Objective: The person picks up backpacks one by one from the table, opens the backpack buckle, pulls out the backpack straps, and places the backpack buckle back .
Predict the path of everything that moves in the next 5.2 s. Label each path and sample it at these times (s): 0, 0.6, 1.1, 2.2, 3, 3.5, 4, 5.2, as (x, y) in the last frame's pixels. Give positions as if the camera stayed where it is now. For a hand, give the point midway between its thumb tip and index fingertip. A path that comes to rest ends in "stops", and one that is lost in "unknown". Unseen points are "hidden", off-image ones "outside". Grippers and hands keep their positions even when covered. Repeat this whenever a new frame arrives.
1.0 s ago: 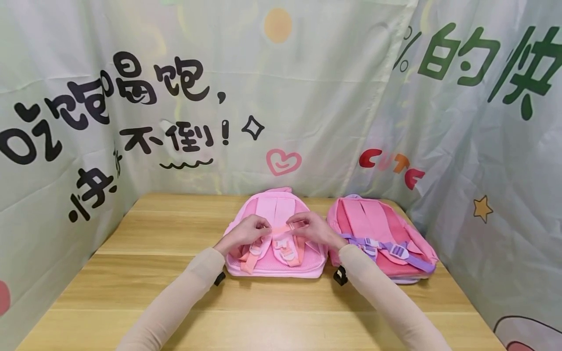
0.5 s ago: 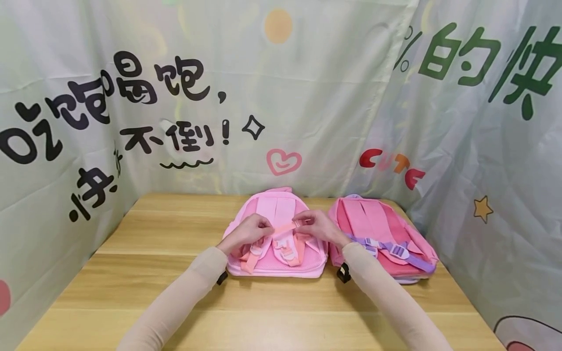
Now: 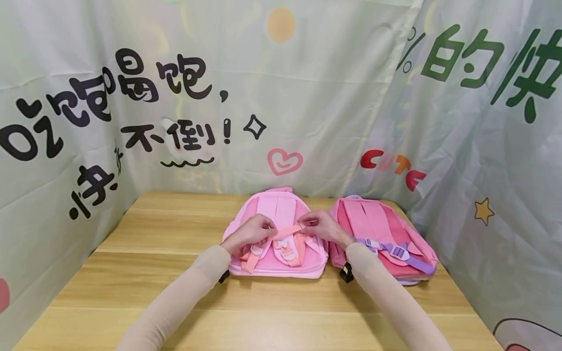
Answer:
light pink backpack with coral straps: (276, 236) (276, 236) (276, 235) (276, 236) (275, 236) (269, 236) (260, 236) (235, 234)
left hand: (281, 234) (278, 237) (278, 236) (262, 229) (243, 239) (236, 242) (226, 243) (197, 242)
right hand: (303, 227) (306, 230) (306, 231) (319, 235) (323, 244) (318, 245) (309, 245) (284, 242)

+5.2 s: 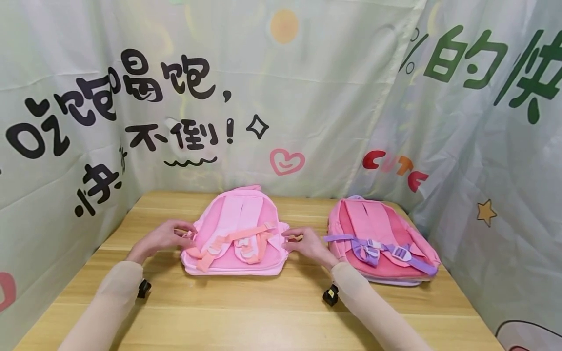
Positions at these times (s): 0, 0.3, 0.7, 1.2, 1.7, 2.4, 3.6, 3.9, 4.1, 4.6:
light pink backpack with coral straps: (237, 233) (228, 233) (218, 233) (207, 234) (196, 233) (178, 231) (168, 230) stops
left hand: (199, 240) (190, 241) (179, 241) (165, 240) (154, 239) (134, 236) (130, 224) (145, 216) (161, 215) (197, 214)
right hand: (286, 242) (278, 241) (267, 241) (255, 242) (243, 241) (224, 241) (213, 238) (221, 234) (234, 230) (266, 235)

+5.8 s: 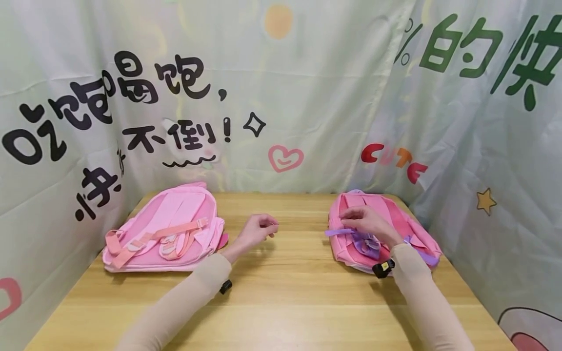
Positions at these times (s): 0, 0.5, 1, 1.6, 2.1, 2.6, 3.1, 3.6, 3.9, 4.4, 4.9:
pink backpack with purple straps: (382, 233) (382, 233) (382, 233) (381, 233) (375, 233) (368, 234) (356, 234) (343, 234) (337, 234) (326, 234) (314, 234)
left hand: (283, 227) (313, 234) (335, 241) (346, 240) (341, 240) (334, 242) (323, 243) (309, 243) (301, 242) (290, 242) (278, 243)
right hand: (347, 221) (375, 219) (406, 221) (418, 228) (416, 231) (411, 233) (400, 235) (388, 237) (381, 237) (373, 239) (361, 238)

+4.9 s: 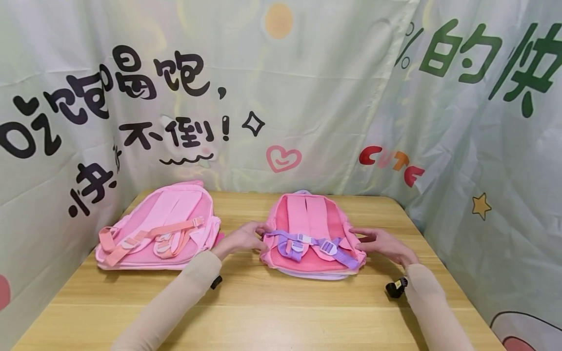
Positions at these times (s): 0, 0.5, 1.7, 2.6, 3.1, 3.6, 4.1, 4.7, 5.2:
pink backpack with purple straps: (311, 235) (299, 234) (283, 234) stops
left hand: (274, 243) (261, 243) (244, 243) (241, 242) (254, 228) (274, 231) (277, 239) stops
right hand: (358, 240) (346, 239) (329, 238) (326, 237) (323, 230) (304, 228) (286, 239) (280, 243) (279, 243)

